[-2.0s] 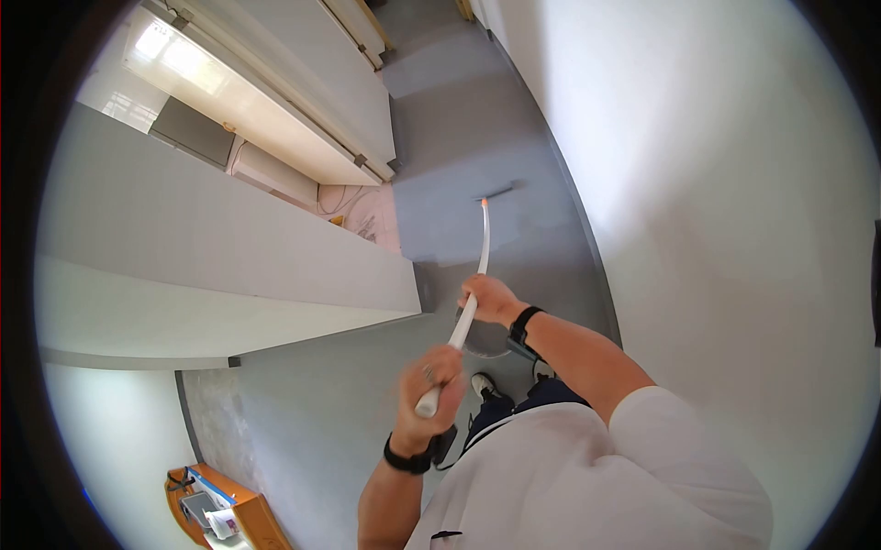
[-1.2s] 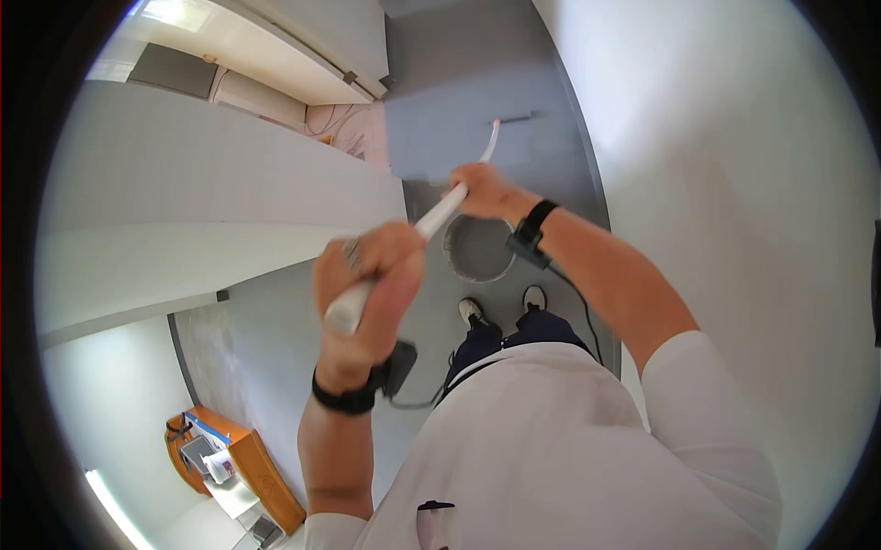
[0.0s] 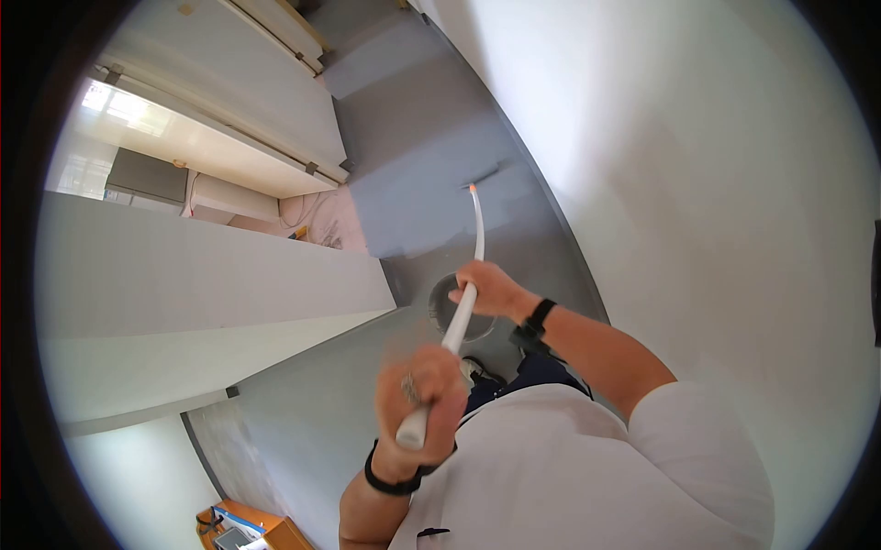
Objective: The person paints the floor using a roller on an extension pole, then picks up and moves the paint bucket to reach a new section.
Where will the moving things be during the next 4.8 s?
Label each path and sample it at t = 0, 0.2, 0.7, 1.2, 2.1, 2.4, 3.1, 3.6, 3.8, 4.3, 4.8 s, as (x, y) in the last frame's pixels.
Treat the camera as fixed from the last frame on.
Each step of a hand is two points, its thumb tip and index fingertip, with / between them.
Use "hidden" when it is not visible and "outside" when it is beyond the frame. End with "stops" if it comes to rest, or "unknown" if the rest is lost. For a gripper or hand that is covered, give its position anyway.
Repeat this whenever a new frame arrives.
paint roller on white extension pole: (480, 245) (502, 273) (525, 220) (563, 463) (662, 336) (694, 333) (705, 428) (649, 487) (663, 419) (651, 428) (634, 475)
left hand: (454, 388)/(440, 402) (489, 507)/(450, 519) (517, 361)/(510, 377) outside (697, 467)/(691, 482) (731, 479)/(731, 490) outside outside (748, 511)/(736, 506) (709, 544)/(694, 542) outside
right hand: (455, 295)/(470, 293) (466, 341)/(484, 339) (482, 273)/(498, 271) (515, 460)/(532, 456) (603, 349)/(615, 346) (638, 370)/(651, 367) (670, 420)/(673, 421) (666, 483)/(657, 483) (679, 415)/(672, 415) (654, 434)/(653, 432) (646, 458)/(642, 459)

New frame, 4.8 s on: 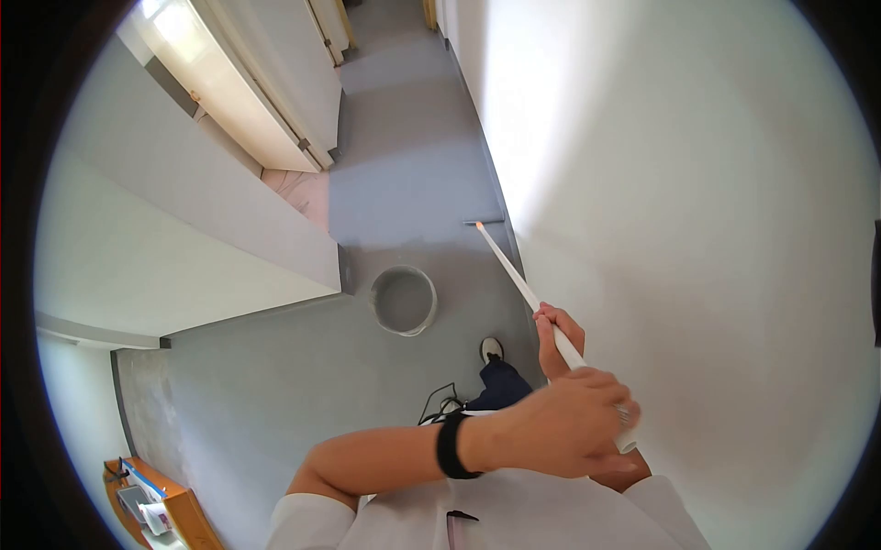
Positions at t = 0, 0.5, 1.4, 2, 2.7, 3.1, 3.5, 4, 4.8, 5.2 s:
paint roller on white extension pole: (523, 287) (436, 403) (420, 447) (482, 430) (471, 412) (427, 322) (380, 234) (375, 210) (472, 473) (443, 432)
left hand: (610, 448)/(622, 431) (337, 437)/(338, 433) (374, 489)/(373, 475) (391, 471)/(389, 465) (359, 456)/(359, 452) (331, 436)/(332, 434) (298, 398)/(300, 399) (288, 385)/(290, 386) (371, 486)/(371, 482) (341, 499)/(342, 496)
right hand: (545, 320)/(541, 323) (490, 486)/(496, 475) (465, 539)/(479, 521) (533, 530)/(542, 510) (526, 526)/(535, 507) (488, 428)/(492, 407) (422, 297)/(436, 283) (410, 266)/(423, 253) outside (503, 529)/(512, 510)

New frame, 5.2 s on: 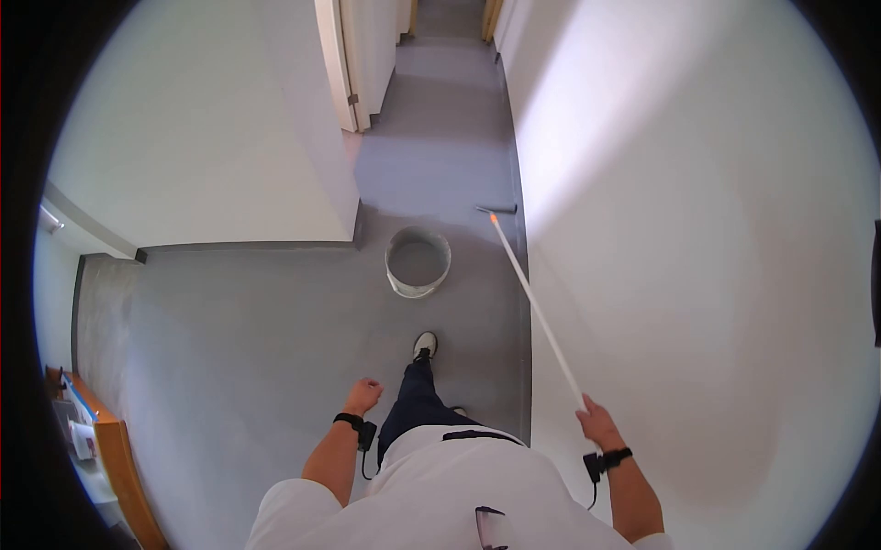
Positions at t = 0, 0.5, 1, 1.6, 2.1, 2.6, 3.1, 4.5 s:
paint roller on white extension pole: (534, 304) (523, 338) (504, 210) (480, 155) (528, 222) (487, 118) (483, 124) (428, 146)
left hand: (380, 388)/(378, 387) (367, 384)/(366, 388) (360, 340)/(359, 346) (356, 217)/(355, 223) (403, 302)/(401, 310) (366, 256)/(365, 263) (370, 187)/(368, 194) (417, 197)/(420, 209)
right hand: (577, 414)/(584, 394) (575, 461)/(583, 438) (551, 291)/(556, 274) (520, 217)/(524, 212) (606, 332)/(606, 312) (531, 160)/(528, 153) (536, 175)/(540, 174) (417, 174)/(418, 184)

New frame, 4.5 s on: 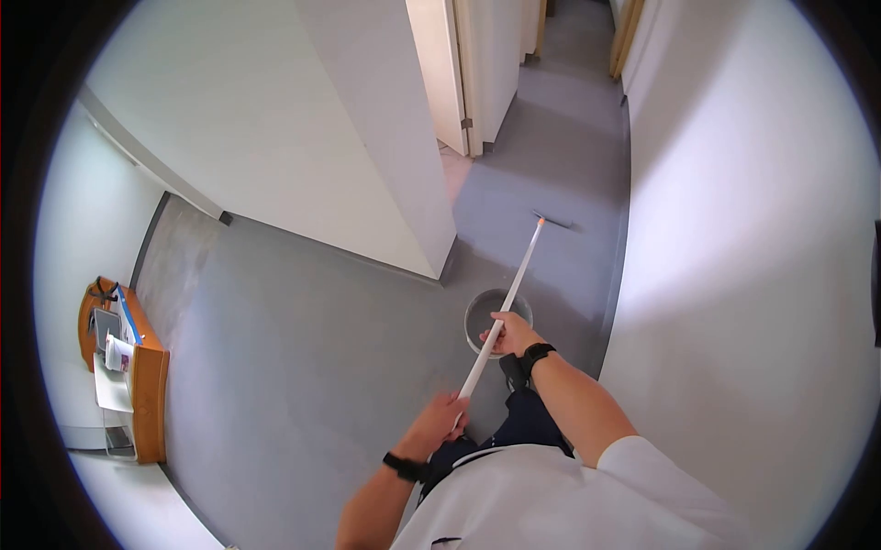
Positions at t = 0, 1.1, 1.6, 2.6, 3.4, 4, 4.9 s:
paint roller on white extension pole: (509, 298) (434, 356) (466, 295) (551, 203) (545, 197) (532, 219) (487, 302)
left hand: (466, 401)/(465, 420) (373, 524)/(370, 505) (429, 443)/(421, 422) (600, 280)/(583, 268) (563, 278)/(543, 267) (551, 317)/(535, 302) (444, 462)/(434, 447)
right hand: (493, 315)/(492, 322) (417, 387)/(419, 395) (453, 326)/(446, 334) (500, 257)/(495, 262) (510, 238)/(506, 242) (496, 267)/(491, 271) (452, 338)/(447, 339)

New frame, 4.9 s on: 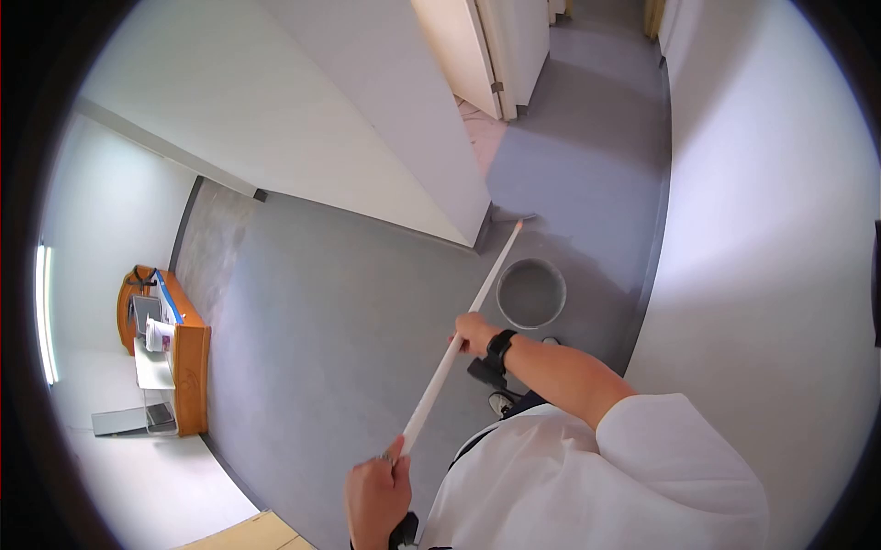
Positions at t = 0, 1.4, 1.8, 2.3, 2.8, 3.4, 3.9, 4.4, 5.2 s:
paint roller on white extension pole: (480, 297) (459, 287) (470, 277) (514, 232) (483, 245) (589, 48) outside outside (628, 2)
left hand: (404, 460)/(400, 445) (384, 430)/(380, 415) (393, 422)/(389, 402) (499, 377)/(487, 345) (546, 358)/(527, 353) outside outside outside outside
right hand: (455, 325)/(451, 325) (445, 310)/(443, 308) (456, 299)/(453, 298) (505, 248)/(500, 251) (502, 252)/(513, 254) (569, 22)/(567, 24) (590, 20)/(589, 24) (585, 9)/(585, 12) (594, 28)/(591, 33)

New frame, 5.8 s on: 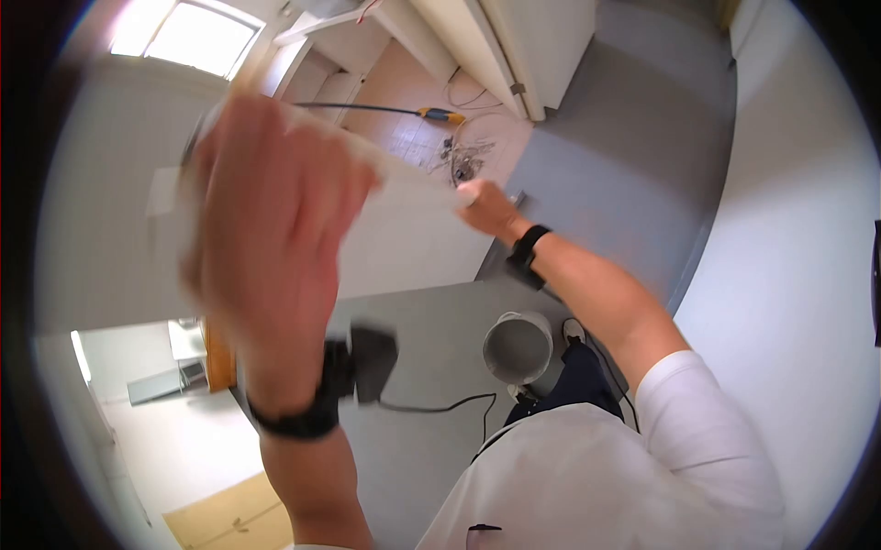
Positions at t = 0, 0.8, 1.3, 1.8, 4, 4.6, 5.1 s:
paint roller on white extension pole: (447, 194) (562, 196) (577, 166) (579, 152) (674, 139) (500, 336) (372, 450)
left hand: (237, 128)/(282, 207) (251, 386)/(338, 422) (387, 303)/(465, 350) (426, 143)/(491, 225) unknown
right hand: (457, 208)/(460, 200) (500, 248)/(499, 247) (508, 216)/(508, 214) (509, 197)/(509, 196) (588, 168)/(585, 168) unknown

